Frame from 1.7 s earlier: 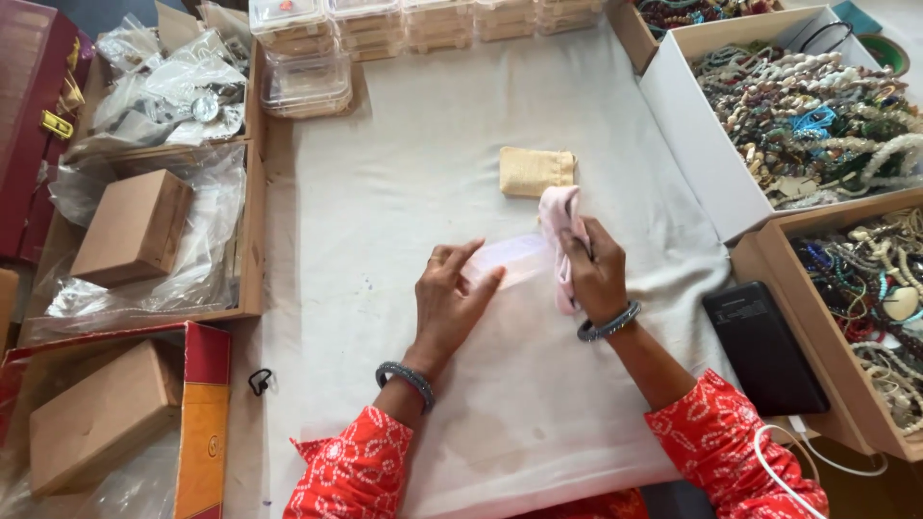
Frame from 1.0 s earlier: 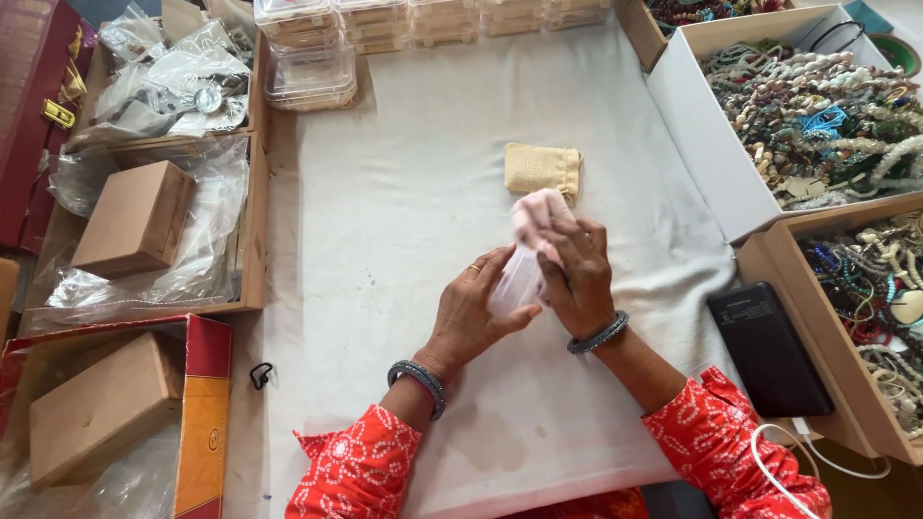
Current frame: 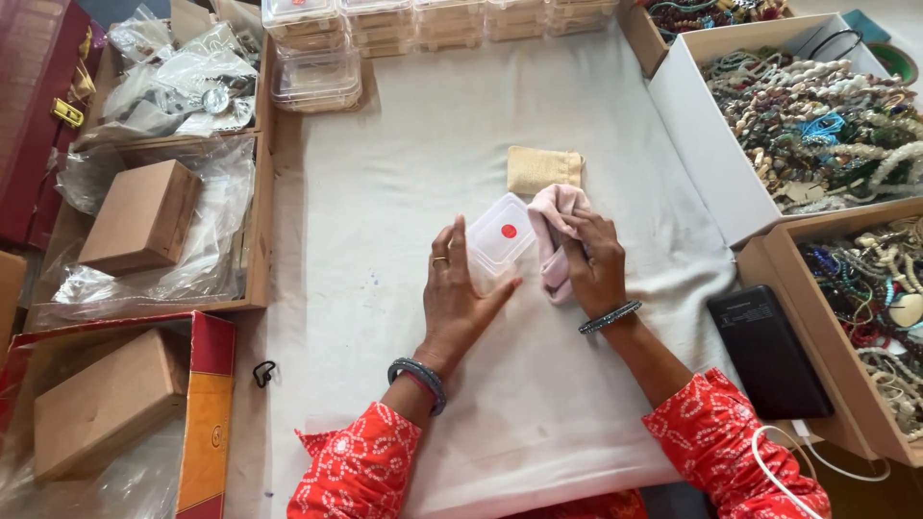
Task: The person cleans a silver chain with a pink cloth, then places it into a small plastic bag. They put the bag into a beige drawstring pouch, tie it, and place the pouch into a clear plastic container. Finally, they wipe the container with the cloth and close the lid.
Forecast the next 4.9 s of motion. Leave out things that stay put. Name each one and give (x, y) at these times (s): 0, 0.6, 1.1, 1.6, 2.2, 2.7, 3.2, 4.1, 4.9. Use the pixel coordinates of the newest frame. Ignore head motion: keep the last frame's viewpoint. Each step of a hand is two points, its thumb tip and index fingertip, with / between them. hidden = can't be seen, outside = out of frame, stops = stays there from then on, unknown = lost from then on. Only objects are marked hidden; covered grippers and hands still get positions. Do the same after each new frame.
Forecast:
clear plastic container with red dot: (500, 238) (498, 245) (500, 245) (499, 246) (486, 254) (497, 230) (507, 246) (476, 264) (515, 293)
pink cloth: (555, 228) (525, 199) (532, 200) (528, 202) (501, 228) (620, 189) (635, 210) (625, 207) (517, 249)
left hand: (512, 276)/(452, 213) (503, 284)/(461, 209) (498, 286)/(455, 210) (499, 285)/(458, 210) (499, 281)/(456, 210) (487, 265)/(437, 202) (490, 275)/(446, 202) (427, 228)/(448, 222) (492, 255)/(499, 219)
right hand: (569, 234)/(563, 215) (517, 240)/(519, 209) (529, 231)/(525, 213) (524, 233)/(521, 214) (502, 260)/(493, 236) (603, 204)/(615, 181) (541, 247)/(540, 212) (605, 204)/(637, 166) (510, 258)/(520, 221)

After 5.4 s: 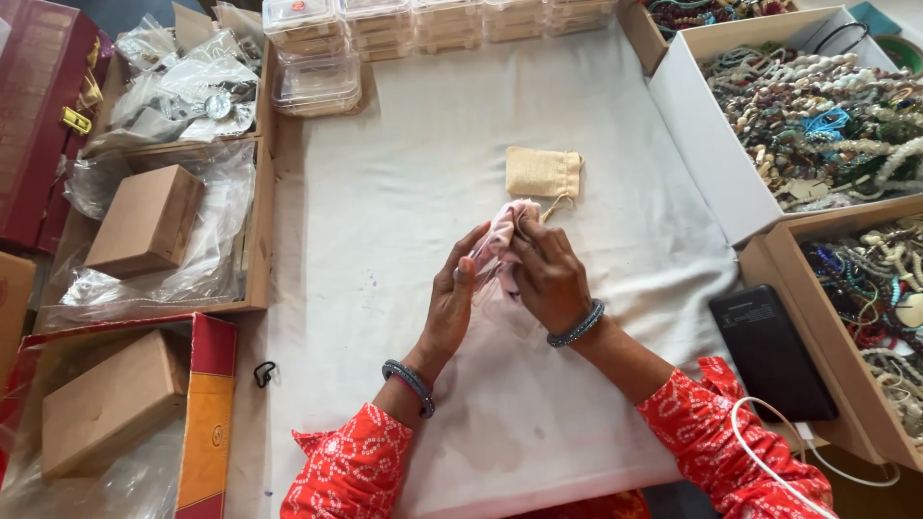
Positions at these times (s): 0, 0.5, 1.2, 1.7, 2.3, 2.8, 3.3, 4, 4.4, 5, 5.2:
clear plastic container with red dot: (493, 285) (494, 252) (489, 265) (493, 256) (466, 258) (485, 261) (479, 244) (465, 244) (487, 245) stops
pink cloth: (502, 242) (493, 265) (501, 272) (489, 287) (518, 246) (520, 250) (496, 270) (485, 263) (493, 323) (501, 280) (499, 281)
left hand: (464, 257)/(487, 224) (466, 261)/(474, 219) (450, 251)/(478, 227) (450, 252)/(476, 233) (416, 244)/(432, 216) (495, 282)/(460, 214) (475, 254)/(478, 224) (456, 246)/(467, 222) (472, 252)/(480, 224) stops
right hand: (512, 259)/(507, 231) (490, 295)/(481, 274) (502, 274)/(502, 262) (478, 307)/(470, 293) (531, 255)/(512, 237) (524, 260)/(507, 236) (497, 290)/(484, 262) (488, 286)/(477, 257) (490, 300)/(467, 271) (497, 282)/(487, 243) (497, 285)/(490, 244)

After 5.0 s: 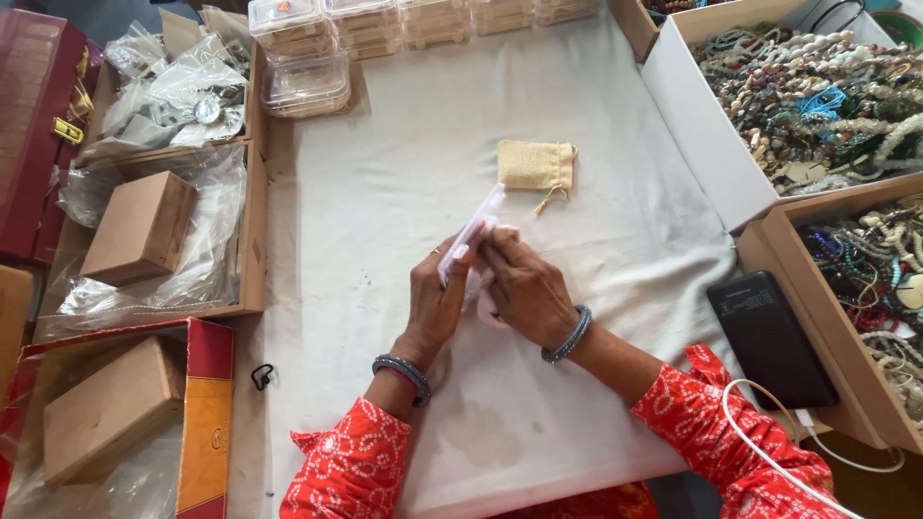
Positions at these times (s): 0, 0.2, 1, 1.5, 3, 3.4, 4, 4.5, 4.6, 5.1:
clear plastic container with red dot: (473, 242) (472, 243) (473, 242) (482, 246) (424, 249) (411, 249) (445, 238) (457, 232) (467, 232) (481, 239)
pink cloth: (492, 274) (491, 275) (480, 333) (492, 278) (492, 281) (469, 305) (469, 303) (484, 304) (476, 323) (524, 275)
left hand: (462, 245)/(474, 221) (464, 248)/(475, 221) (457, 256)/(469, 224) (472, 258)/(480, 233) (381, 249)/(420, 227) (368, 252)/(406, 226) (433, 251)/(450, 226) (448, 248)/(467, 227) (448, 245)/(463, 225) (465, 247)/(475, 229)
right hand: (490, 276)/(478, 236) (490, 279)/(482, 238) (480, 309)/(458, 285) (487, 281)/(478, 263) (500, 283)/(486, 232) (485, 321)/(460, 285) (474, 321)/(451, 293) (495, 294)/(484, 267) (493, 310)/(474, 292) (535, 269)/(524, 254)

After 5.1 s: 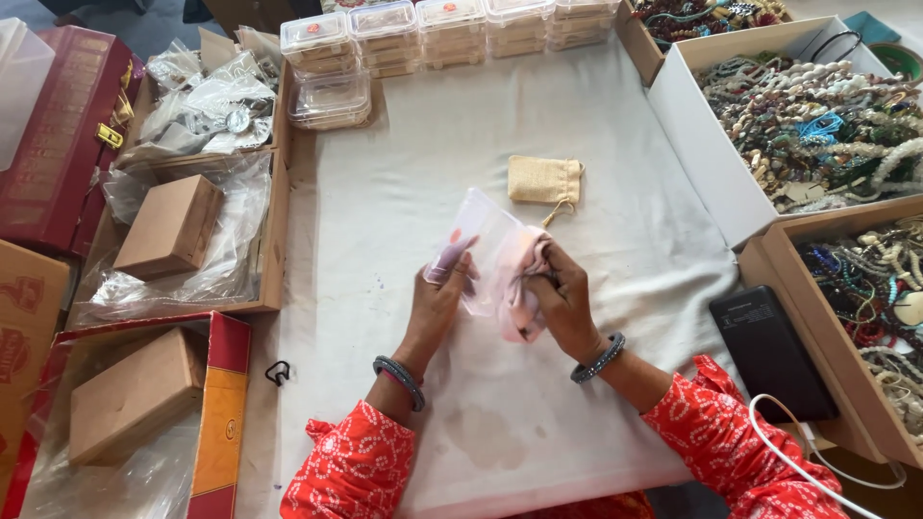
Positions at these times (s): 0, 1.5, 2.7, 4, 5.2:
clear plastic container with red dot: (483, 249) (479, 242) (475, 244) (479, 224) (481, 224)
pink cloth: (522, 283) (636, 236) stops
beige drawstring pouch: (544, 180) (544, 180) (546, 191) (489, 251) (477, 253)
left hand: (467, 256)/(477, 240) (492, 280)/(453, 235) (491, 282)/(437, 224) (481, 282)/(462, 246) (464, 271)/(463, 251)
right hand: (533, 278)/(523, 263) (550, 221)/(551, 216) (575, 184)/(584, 156) (507, 245)/(519, 224) (488, 264)/(487, 251)

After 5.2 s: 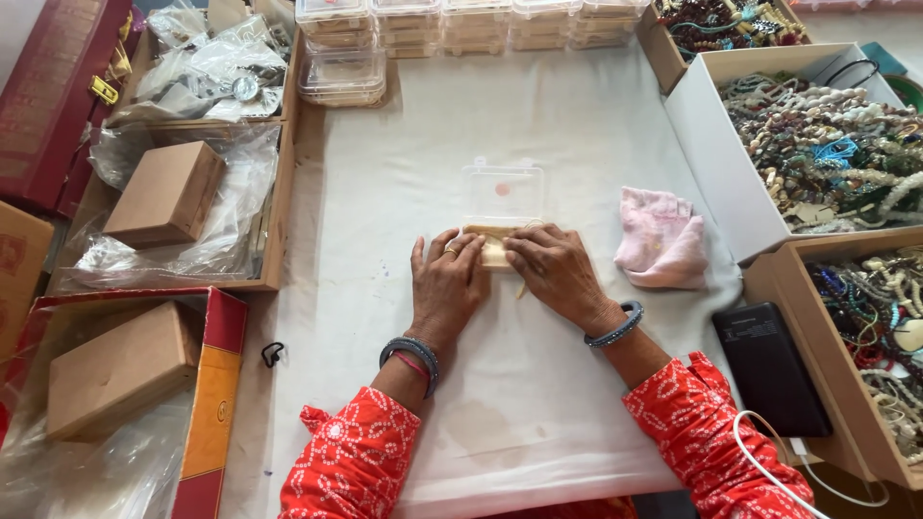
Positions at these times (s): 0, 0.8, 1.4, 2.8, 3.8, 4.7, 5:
left hand: (481, 262)/(481, 242) (484, 264)/(478, 264) (508, 284)/(505, 252) (517, 298)/(518, 251) (506, 268)/(494, 226) (505, 269)/(484, 235) (506, 269)/(480, 230)
right hand: (508, 256)/(507, 243) (505, 266)/(507, 266) (532, 284)/(517, 268) (542, 238)/(549, 219) (531, 242)/(523, 227) (510, 255)/(511, 242) (517, 244)/(515, 229)

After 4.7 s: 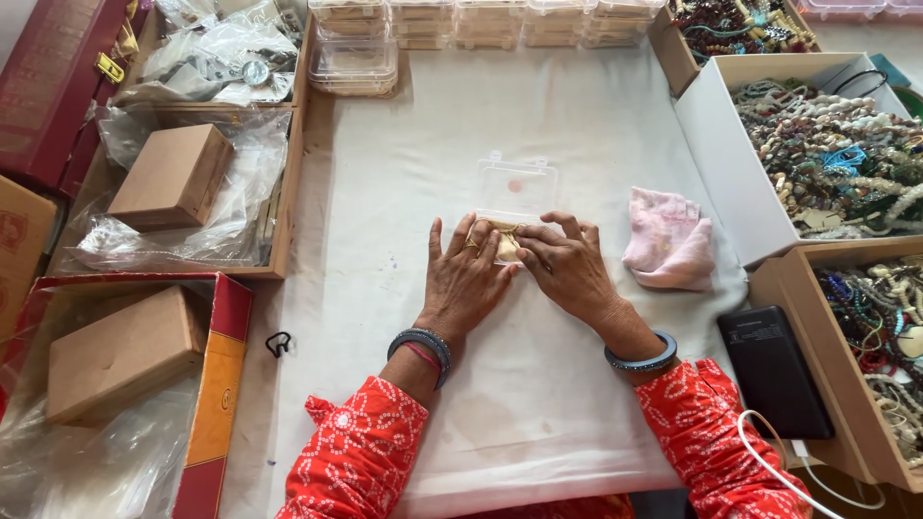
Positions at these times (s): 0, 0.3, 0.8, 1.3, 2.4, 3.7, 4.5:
clear plastic container with red dot: (515, 215) (516, 215) (515, 215) (516, 215) (514, 221) (515, 243) (519, 240)
left hand: (513, 267)/(492, 232) (514, 267)/(488, 226) (515, 268)/(489, 228) (515, 269)/(493, 230) (458, 234)/(460, 217) (481, 247)/(476, 226) (499, 277)/(480, 224)
right hand: (519, 253)/(519, 240) (527, 242)/(525, 227) (536, 242)/(532, 234) (557, 244)/(545, 240) (571, 212)/(574, 183) (539, 237)/(542, 214) (551, 219)/(553, 213)

